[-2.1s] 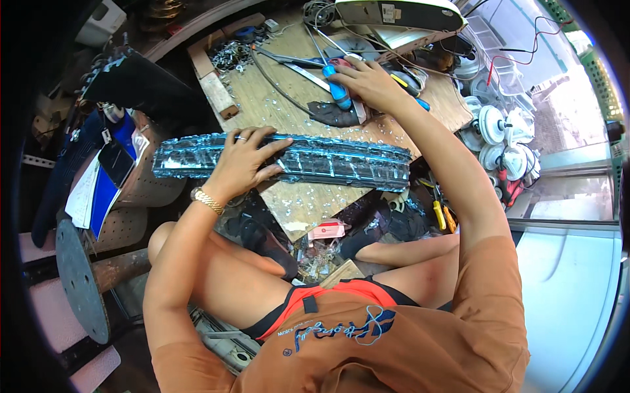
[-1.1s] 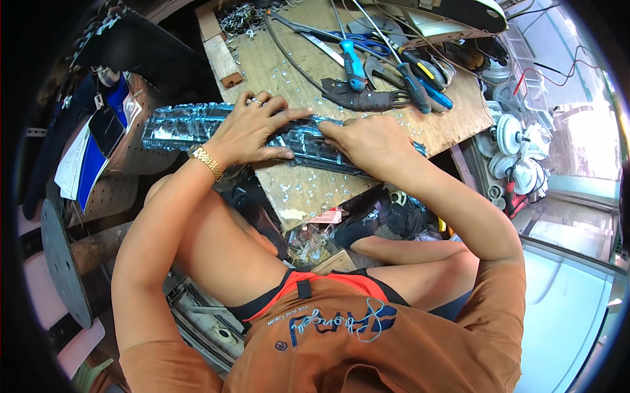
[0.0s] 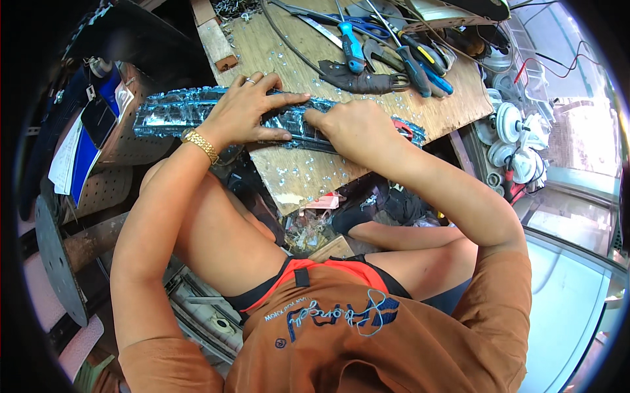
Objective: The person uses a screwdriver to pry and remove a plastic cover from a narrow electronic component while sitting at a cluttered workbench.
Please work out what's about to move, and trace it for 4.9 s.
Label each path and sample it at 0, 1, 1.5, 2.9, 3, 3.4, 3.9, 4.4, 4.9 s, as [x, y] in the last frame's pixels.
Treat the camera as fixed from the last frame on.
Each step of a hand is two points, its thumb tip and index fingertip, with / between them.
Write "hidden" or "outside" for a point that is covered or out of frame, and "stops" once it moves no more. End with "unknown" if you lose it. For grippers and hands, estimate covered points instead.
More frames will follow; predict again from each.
long narrow blue-finned metal component: [281, 118] [285, 120] [302, 122] [280, 115] [282, 116] [290, 117] [297, 116] [298, 116] [271, 118]
red utility knife: [397, 126] [442, 146] [465, 163] [401, 134] [403, 134] [435, 147] [467, 165] [484, 192] [456, 127]
left hand: [289, 138]/[309, 99] [282, 141]/[307, 98] [282, 144]/[303, 96] [290, 138]/[313, 95] [289, 138]/[313, 94] [285, 142]/[309, 96] [282, 144]/[306, 93] [291, 143]/[312, 94] [315, 151]/[337, 106]
right hand: [325, 129]/[321, 123] [380, 144]/[374, 137] [405, 155]/[407, 150] [329, 130]/[325, 122] [331, 131]/[325, 124] [370, 144]/[364, 136] [411, 156]/[407, 148] [477, 197]/[482, 190] [359, 39]/[358, 27]

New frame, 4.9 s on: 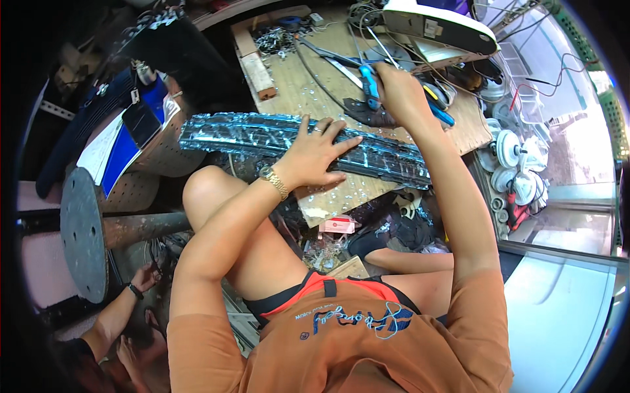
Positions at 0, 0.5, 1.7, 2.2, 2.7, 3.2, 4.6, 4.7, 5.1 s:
long narrow blue-finned metal component: [307, 145] [306, 142] [342, 167] [337, 163] [327, 158] [318, 156] [332, 159] stops
red utility knife: [457, 158] [395, 82] stops
long screwdriver with bright blue handle: [365, 69] [377, 64] [472, 269] [478, 251] [463, 248] [397, 130] stops
long screwdriver with dark grey and blue handle: [396, 65] [396, 65] [396, 65] [396, 65] [396, 65] [414, 90] [471, 258] [469, 258] [453, 271]
left hand: [342, 176]/[361, 138] [342, 174]/[363, 128] [376, 207]/[397, 166] [369, 202]/[394, 163] [379, 195]/[392, 151] [378, 196]/[391, 160] [387, 208]/[408, 172] stops
right hand: [379, 82]/[378, 72] [368, 83]/[371, 66] [477, 290]/[477, 266] [479, 272]/[483, 250] [467, 266]/[467, 246] [406, 118]/[411, 100] [463, 288]/[463, 269] [463, 288]/[462, 269] [443, 293]/[442, 275]

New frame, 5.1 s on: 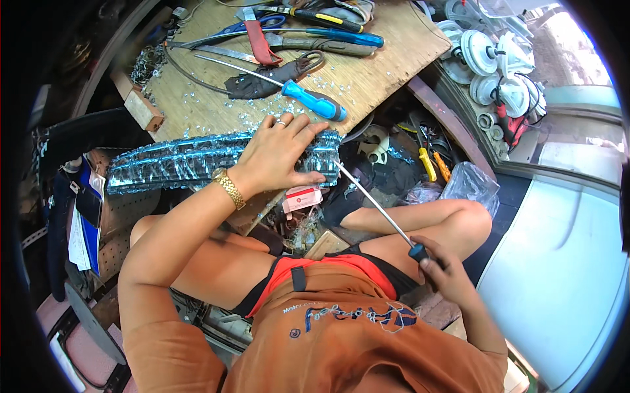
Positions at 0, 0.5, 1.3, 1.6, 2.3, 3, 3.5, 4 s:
long narrow blue-finned metal component: [222, 159] [220, 160] [221, 158] [218, 159] [217, 162] [210, 158] [230, 146] [237, 134]
long screwdriver with dark grey and blue handle: [415, 249] [433, 245] [421, 245] [425, 247] [409, 243] [353, 104] [361, 76] [425, 47]
left hand: [318, 181]/[325, 124] [320, 181]/[319, 126] [321, 177]/[318, 124] [321, 178]/[319, 124] [319, 180]/[317, 125] [198, 188]/[190, 132] [224, 178]/[215, 120] [237, 162]/[228, 96]
right hand: [422, 263]/[417, 239] [443, 259]/[438, 234] [427, 258]/[420, 237] [433, 256]/[428, 234] [416, 254]/[408, 236] [342, 127]/[360, 107] [359, 93]/[373, 74] [415, 65]/[428, 49]

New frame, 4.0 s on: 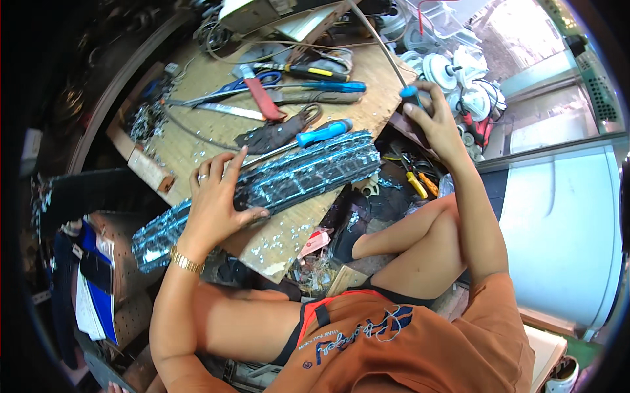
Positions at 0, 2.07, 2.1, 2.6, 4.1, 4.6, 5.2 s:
long narrow blue-finned metal component: [258, 189] [212, 120] [176, 117] [127, 188] [247, 232] [245, 227] [250, 221]
red utility knife: [260, 95] [260, 95] [260, 95] [260, 95] [260, 95] [255, 82] [387, 135]
long screwdriver with dark grey and blue handle: [408, 90] [418, 49] [427, 46] [342, 123] [296, 87] stops
left hand: [261, 215]/[246, 154] [205, 171]/[185, 146] [186, 152]/[163, 132] [89, 163]/[92, 148] [223, 254]/[216, 243] [218, 251]/[214, 248] [176, 266]/[158, 276]
right hand: [403, 108]/[408, 91] [444, 87]/[442, 63] [452, 85]/[451, 61] [367, 145]/[355, 122] [323, 131]/[316, 118] [245, 106]/[249, 85] [368, 142]/[383, 139]

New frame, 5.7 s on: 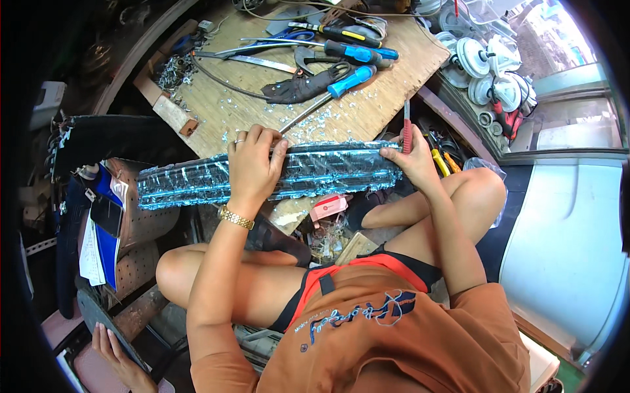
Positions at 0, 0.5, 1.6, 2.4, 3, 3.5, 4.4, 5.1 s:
red utility knife: [407, 133] [398, 134] hidden hidden [423, 161] [351, 167] [398, 165] [355, 167]
right hand: [378, 150]/[395, 137] [375, 148]/[391, 145] [348, 168]/[331, 161] [382, 166]/[371, 159] [434, 168]/[428, 162] [357, 171]/[359, 164] [339, 175]/[330, 167] [372, 174]/[365, 168]

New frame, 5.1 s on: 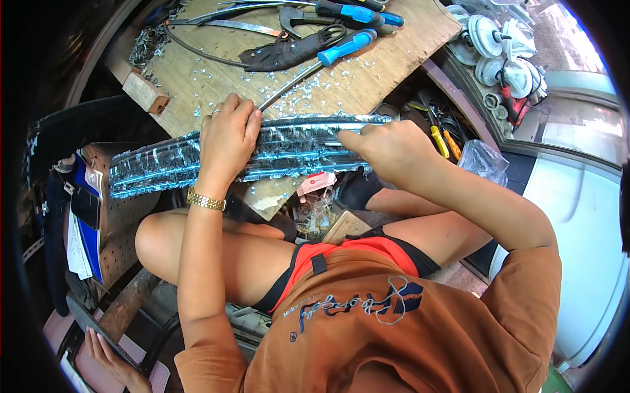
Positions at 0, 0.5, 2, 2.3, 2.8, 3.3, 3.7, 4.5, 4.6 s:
long narrow blue-finned metal component: [251, 149] [257, 149] [245, 161] [242, 159] [232, 157] [230, 156] [234, 156] [240, 154] [240, 152]
red utility knife: [345, 144] [390, 143] [291, 93] stops
long screwdriver with bright blue handle: [322, 60] [322, 60] [323, 59] [344, 55] [335, 66] stops
long screwdriver with dark grey and blue handle: [319, 6] [319, 6] [319, 6] [319, 6] [317, 7] [407, 58] [464, 163] [462, 148] [460, 147]
left hand: [258, 114]/[250, 116] [256, 115]/[247, 117] [280, 184]/[278, 130] [274, 181]/[269, 130] [284, 159]/[262, 113] [292, 155]/[286, 103] [310, 148]/[297, 106] [315, 150]/[298, 110] [315, 150]/[298, 110]
right hand: [364, 152]/[355, 144] [406, 152]/[397, 144] [331, 57]/[314, 47] [355, 59]/[351, 43] [336, 37]/[341, 16] [415, 76]/[409, 57] [477, 180]/[467, 154] [476, 164]/[464, 138] [475, 162]/[462, 136]

